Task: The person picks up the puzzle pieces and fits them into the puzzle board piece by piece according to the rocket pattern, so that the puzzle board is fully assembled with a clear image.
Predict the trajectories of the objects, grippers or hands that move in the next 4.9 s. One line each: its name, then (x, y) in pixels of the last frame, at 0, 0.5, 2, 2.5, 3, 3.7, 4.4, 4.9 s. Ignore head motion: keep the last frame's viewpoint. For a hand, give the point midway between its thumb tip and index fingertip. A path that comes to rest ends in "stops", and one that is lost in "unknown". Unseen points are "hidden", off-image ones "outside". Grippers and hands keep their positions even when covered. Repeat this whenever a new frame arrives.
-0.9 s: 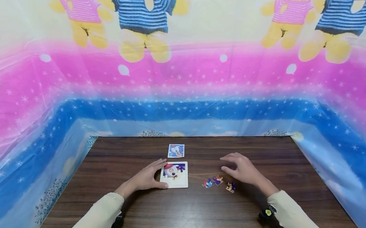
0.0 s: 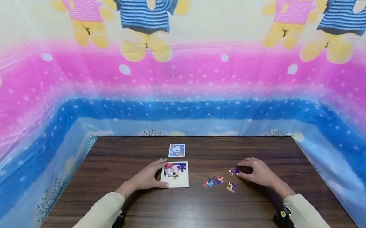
red and purple puzzle piece: (234, 171) (234, 171) (191, 169) (182, 170) stops
right hand: (231, 167) (230, 169) (188, 167) (181, 169) (180, 170) (181, 172) (180, 169) (196, 167)

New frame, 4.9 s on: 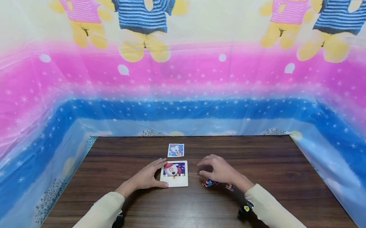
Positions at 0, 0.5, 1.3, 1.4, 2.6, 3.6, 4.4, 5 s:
blue and red puzzle piece: (207, 183) (207, 183) (204, 179) (204, 179) (196, 173) (171, 177) (168, 178) (166, 179)
right hand: (195, 167) (203, 174) (202, 176) (202, 177) (193, 170) (170, 174) (167, 174) (165, 175)

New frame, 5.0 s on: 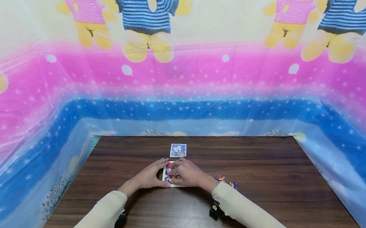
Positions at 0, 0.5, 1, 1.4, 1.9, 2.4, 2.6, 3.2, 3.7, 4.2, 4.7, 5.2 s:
purple and orange puzzle piece: (220, 179) (220, 179) (220, 179) (219, 180) (218, 178) (215, 177) (209, 173) (186, 174) (177, 178) stops
right hand: (167, 175) (183, 167) (206, 166) (214, 170) (214, 175) (212, 174) (206, 171) (183, 172) (176, 175) (175, 176) (174, 175) (196, 168)

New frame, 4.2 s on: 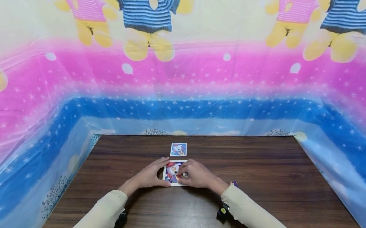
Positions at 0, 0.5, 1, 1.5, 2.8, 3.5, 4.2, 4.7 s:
yellow and purple puzzle piece: (234, 184) (234, 184) (234, 184) (234, 184) (233, 184) (202, 178) (184, 179) (183, 179)
right hand: (175, 175) (174, 175) (196, 167) (221, 173) (227, 182) (200, 175) (184, 175) (182, 175)

